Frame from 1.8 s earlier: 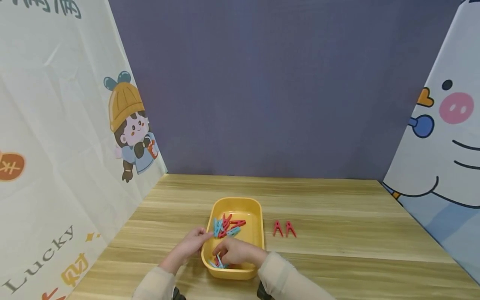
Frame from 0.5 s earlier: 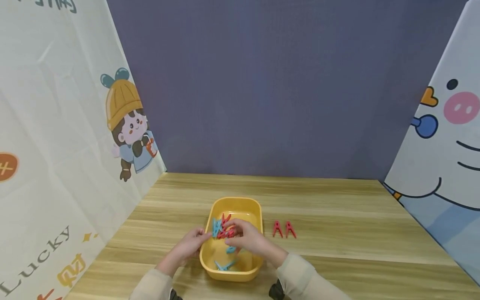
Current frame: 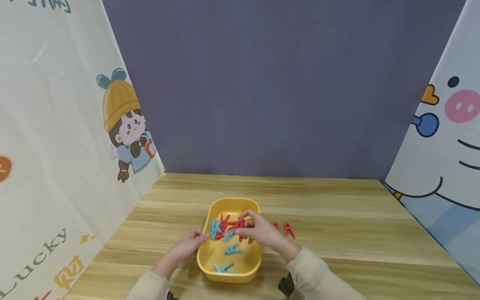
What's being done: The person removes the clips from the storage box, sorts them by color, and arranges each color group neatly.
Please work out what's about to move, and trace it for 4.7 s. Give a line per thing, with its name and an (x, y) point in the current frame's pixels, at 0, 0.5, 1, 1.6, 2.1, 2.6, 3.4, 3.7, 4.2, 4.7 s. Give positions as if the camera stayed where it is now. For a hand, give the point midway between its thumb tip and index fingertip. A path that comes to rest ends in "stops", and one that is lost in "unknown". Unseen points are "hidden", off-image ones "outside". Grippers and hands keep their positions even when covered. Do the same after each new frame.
red clothespin: (241, 228) (260, 212) (272, 208) (282, 207) (289, 207) (295, 212) (300, 221) (301, 225) (301, 229) (301, 230)
right hand: (239, 227) (260, 215) (274, 210) (285, 208) (291, 209) (298, 211) (302, 218) (302, 221) stops

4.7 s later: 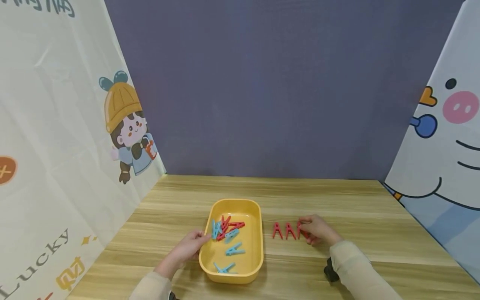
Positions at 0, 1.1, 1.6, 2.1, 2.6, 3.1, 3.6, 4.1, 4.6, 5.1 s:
right hand: (302, 225) (283, 199) (266, 199) (252, 203) (237, 216) (235, 221) (238, 222) (238, 224) (235, 225) (233, 223)

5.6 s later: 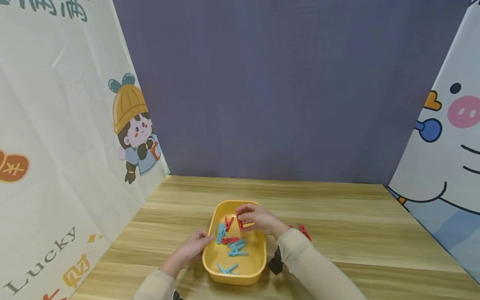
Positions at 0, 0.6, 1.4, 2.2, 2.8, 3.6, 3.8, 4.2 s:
red clothespin: (241, 223) (249, 216) (266, 212) (285, 208) (299, 210) (315, 220) (316, 222) (317, 227)
right hand: (239, 216) (250, 210) (267, 207) (285, 202) (300, 206) (317, 217) (317, 219) (319, 226)

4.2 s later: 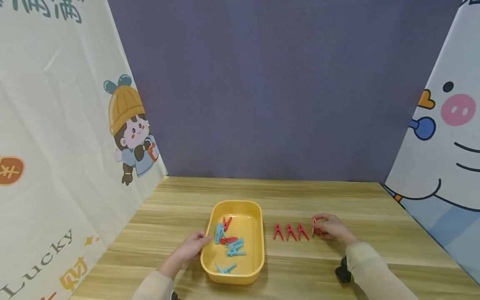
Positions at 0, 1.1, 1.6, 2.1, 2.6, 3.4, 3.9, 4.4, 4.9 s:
right hand: (316, 224) (316, 229) (316, 212) (299, 195) (280, 188) (253, 195) (241, 205) (232, 219) (230, 230)

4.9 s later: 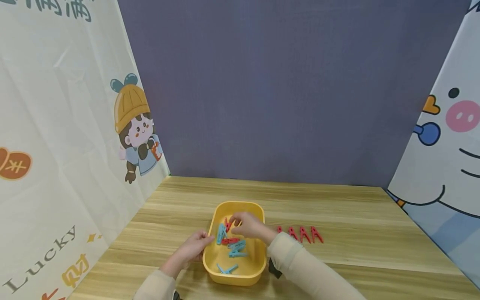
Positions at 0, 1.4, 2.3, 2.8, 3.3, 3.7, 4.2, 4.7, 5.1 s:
red clothespin: (231, 241) (227, 244) (232, 236) (236, 232) (245, 227) (254, 225) (261, 222) (272, 218) (284, 216)
right hand: (232, 230) (230, 248) (230, 234) (234, 230) (244, 224) (253, 222) (261, 219) (273, 216) (286, 213)

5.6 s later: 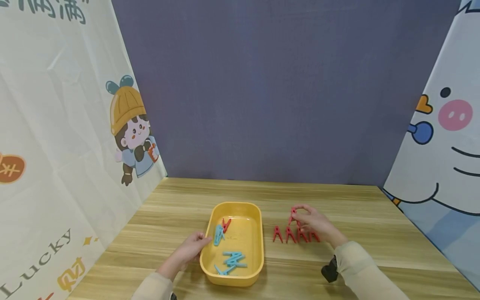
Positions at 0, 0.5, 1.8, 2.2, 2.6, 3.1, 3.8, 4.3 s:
red clothespin: (293, 216) (304, 217) (323, 226) (325, 231) stops
right hand: (295, 212) (307, 213) (325, 223) (326, 228) (326, 230) (327, 230) (330, 227) (331, 211)

